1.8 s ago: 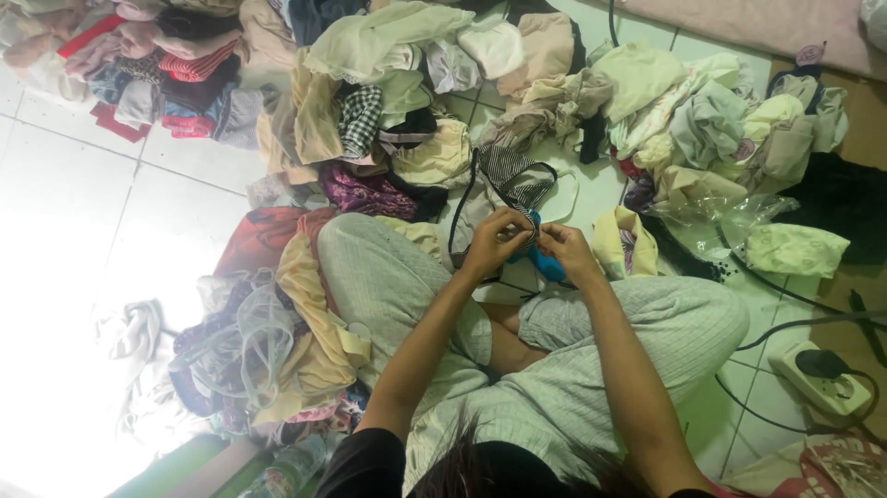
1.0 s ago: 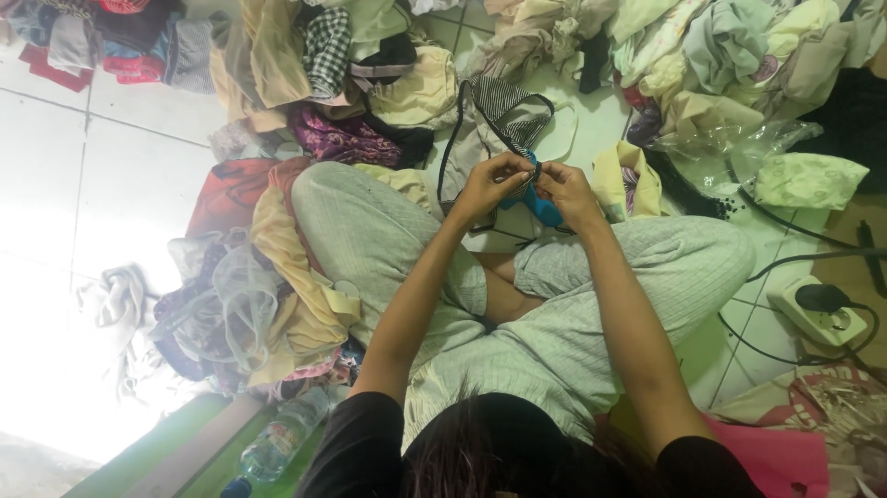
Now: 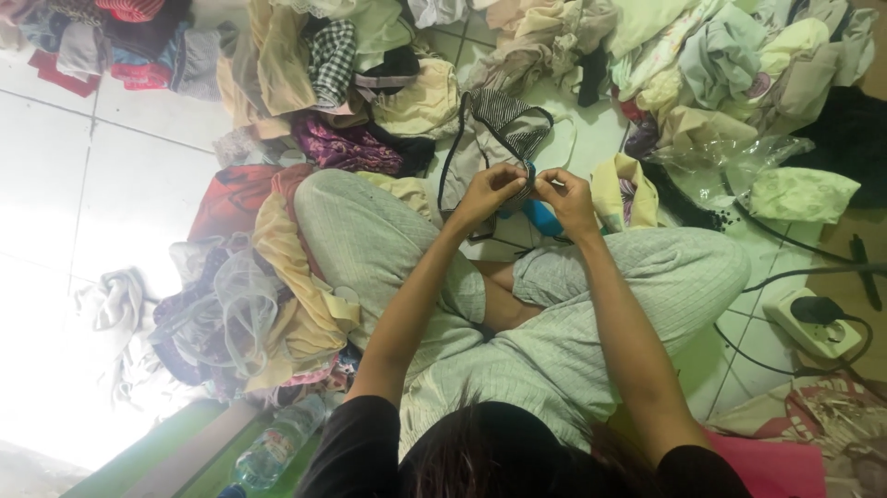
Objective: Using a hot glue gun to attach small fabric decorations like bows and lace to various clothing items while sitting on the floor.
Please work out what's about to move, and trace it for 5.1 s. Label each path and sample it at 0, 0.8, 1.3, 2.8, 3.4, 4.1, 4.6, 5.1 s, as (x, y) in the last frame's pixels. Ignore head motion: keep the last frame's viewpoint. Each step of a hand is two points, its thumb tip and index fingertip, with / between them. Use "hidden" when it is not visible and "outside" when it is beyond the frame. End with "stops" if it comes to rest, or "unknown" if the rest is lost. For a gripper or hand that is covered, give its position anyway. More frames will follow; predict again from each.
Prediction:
right hand: (537, 180)/(535, 181) (525, 185)/(528, 186) (524, 194)/(532, 196) (531, 186)/(537, 190) (533, 188)/(538, 194) (535, 175)/(539, 186) stops

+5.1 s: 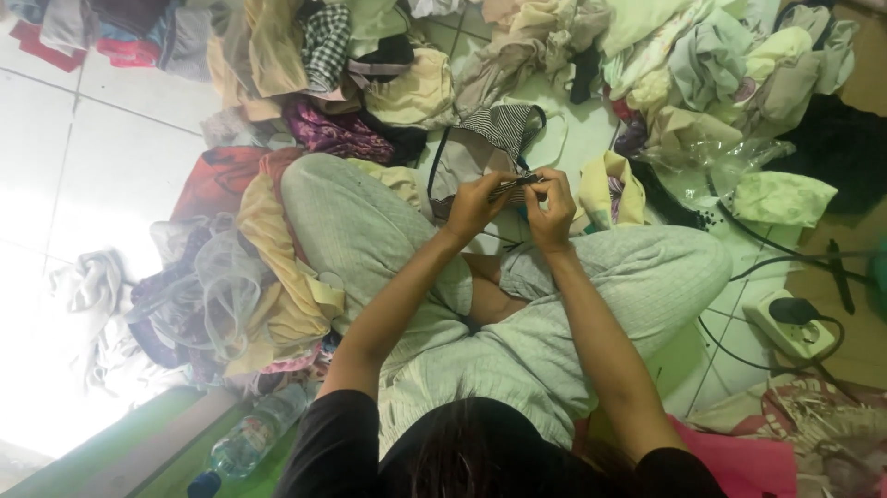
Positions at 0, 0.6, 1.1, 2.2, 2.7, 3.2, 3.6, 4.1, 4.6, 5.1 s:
left hand: (511, 190)/(515, 179) (513, 187)/(521, 180) (512, 183)/(517, 172) (510, 174)/(512, 173) (508, 171)/(509, 170) (507, 175)/(510, 176) (511, 178)/(514, 178) (509, 182)/(512, 184) (505, 173)/(507, 175) (513, 173)/(519, 177)
right hand: (524, 177)/(531, 190) (526, 177)/(534, 189) (520, 182)/(531, 184) (517, 187)/(520, 179) (516, 183)/(519, 166) (516, 184)/(517, 181) (515, 187)/(515, 182) (515, 189)/(513, 187) (511, 187)/(516, 179) (525, 182)/(525, 176)

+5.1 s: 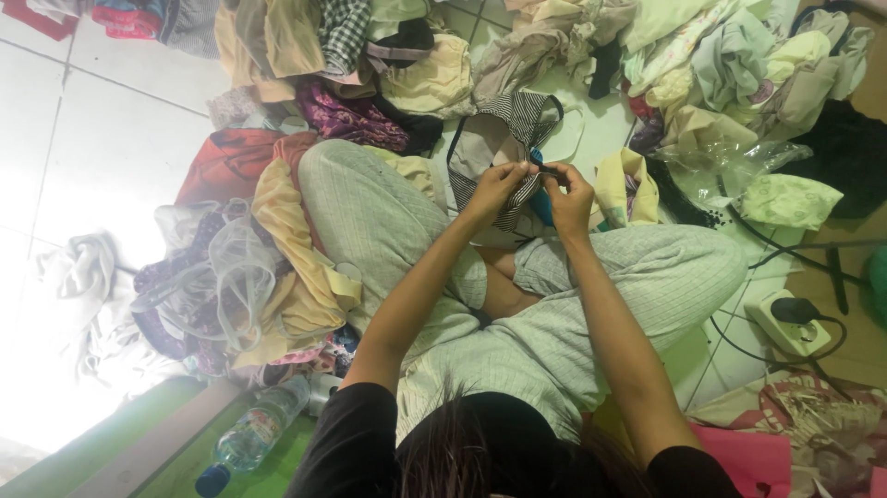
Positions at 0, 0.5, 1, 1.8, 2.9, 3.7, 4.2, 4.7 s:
blue hot glue gun: (542, 202) (542, 202) (542, 202) (542, 202) hidden (553, 206) (560, 214) (560, 214)
black and white striped bra: (499, 142) (500, 145) (498, 145) (499, 147) (507, 156) stops
left hand: (531, 166)/(535, 170) (536, 180)/(538, 175) (530, 174)/(530, 173) (536, 190)/(529, 194) (552, 199)/(548, 210) (544, 201)/(526, 211) (532, 181)/(535, 182) (536, 169)/(539, 161)
right hand: (544, 176)/(544, 170) (539, 175)/(540, 171) (546, 181)/(537, 184) (538, 177)/(533, 180) (552, 164)/(549, 163) (569, 205)/(562, 208) (553, 211)/(553, 203) (537, 193)/(543, 190)

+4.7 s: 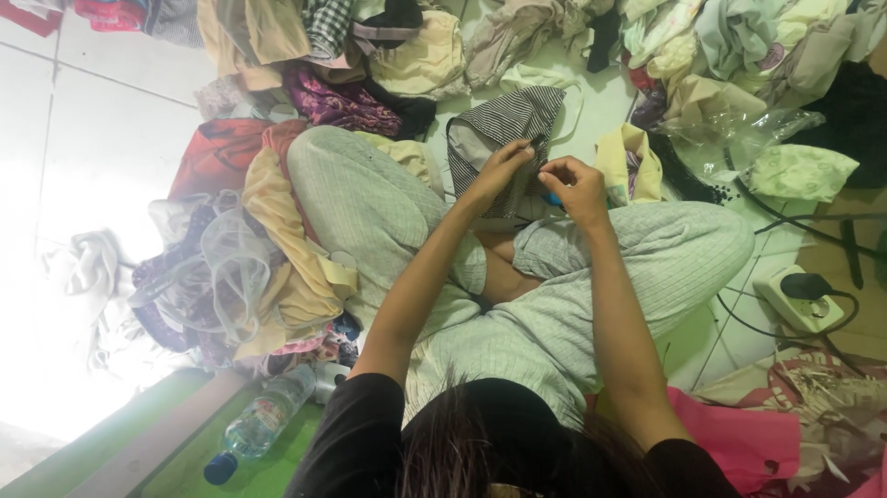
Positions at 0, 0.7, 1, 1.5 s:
left hand: (535, 151)/(538, 142) (518, 142)/(527, 137) (517, 142)/(525, 133) (537, 161)/(543, 148)
right hand: (536, 176)/(542, 172) (542, 178)/(544, 173) (554, 164)/(555, 163) (558, 164)/(555, 151)

